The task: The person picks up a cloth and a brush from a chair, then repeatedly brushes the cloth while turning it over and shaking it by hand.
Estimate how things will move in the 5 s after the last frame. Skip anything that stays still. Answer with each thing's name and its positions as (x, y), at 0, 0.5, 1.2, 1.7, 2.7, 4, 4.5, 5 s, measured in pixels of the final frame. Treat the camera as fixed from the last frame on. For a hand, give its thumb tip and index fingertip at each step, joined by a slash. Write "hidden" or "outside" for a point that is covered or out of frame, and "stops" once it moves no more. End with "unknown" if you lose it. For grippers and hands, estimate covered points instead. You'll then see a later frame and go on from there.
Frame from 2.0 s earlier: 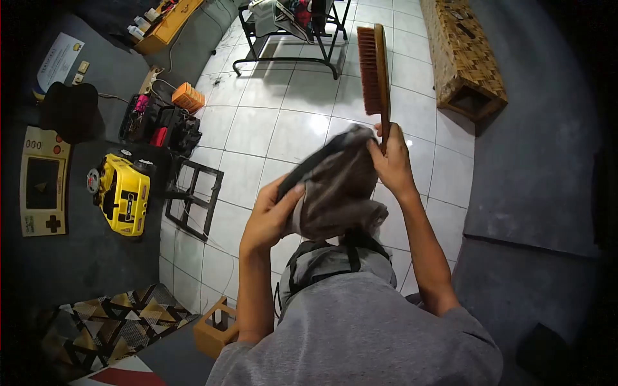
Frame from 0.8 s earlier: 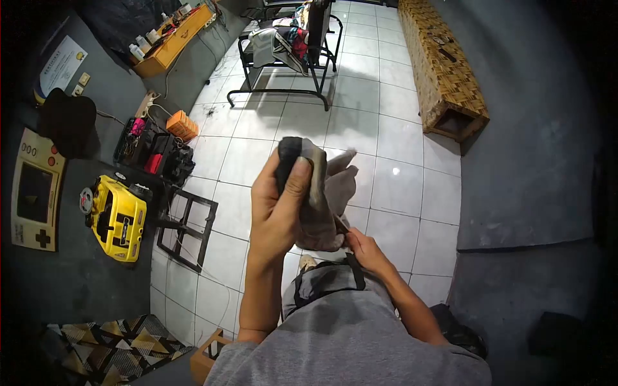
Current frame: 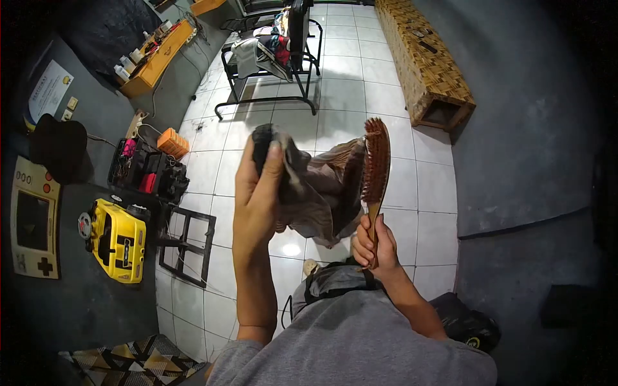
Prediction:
gray patterned cloth with dark band: (314, 188) (295, 180) (309, 188) (293, 199) (316, 188) (241, 225) (286, 187) (278, 199)
wooden brush with reddish bristles: (376, 179) (396, 236) (337, 164) (361, 217) (384, 157) (377, 247) (322, 217) (359, 190)
left hand: (271, 147)/(280, 134) (239, 151)/(243, 138) (291, 164)/(292, 148) (252, 172)/(251, 162) (301, 167)/(286, 149) (172, 219)/(155, 203) (273, 172)/(228, 155) (230, 189)/(205, 177)
right hand: (384, 214)/(368, 225) (394, 245)/(392, 254) (347, 213)/(338, 214) (365, 225)/(366, 232) (381, 195)/(373, 204) (383, 252)/(387, 253) (338, 241)/(331, 237) (369, 216)/(368, 222)

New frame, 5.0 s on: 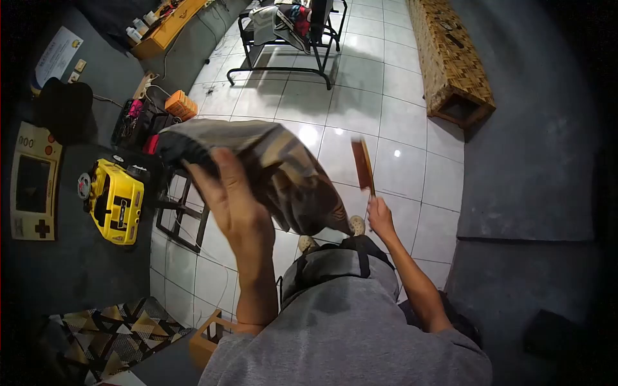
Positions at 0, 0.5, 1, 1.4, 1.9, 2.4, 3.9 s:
gray patterned cloth with dark band: (270, 169) (273, 165) (323, 148) (257, 163) (323, 156) (286, 157) (257, 140)
wooden brush with reddish bristles: (365, 172) (348, 224) (352, 123) (371, 231) (367, 214) (361, 193) (352, 197)
left hand: (215, 153)/(194, 139) (228, 155)/(227, 135) (306, 152)/(304, 129) (180, 171)/(192, 128) (304, 135)/(299, 107) (212, 158)/(210, 119) (216, 153)/(189, 126)
right hand: (372, 200)/(369, 206) (357, 237)/(359, 236) (342, 202)/(341, 192) (378, 243)/(383, 248) (352, 209)/(340, 204) (378, 213)/(377, 212) (368, 213)/(367, 213)

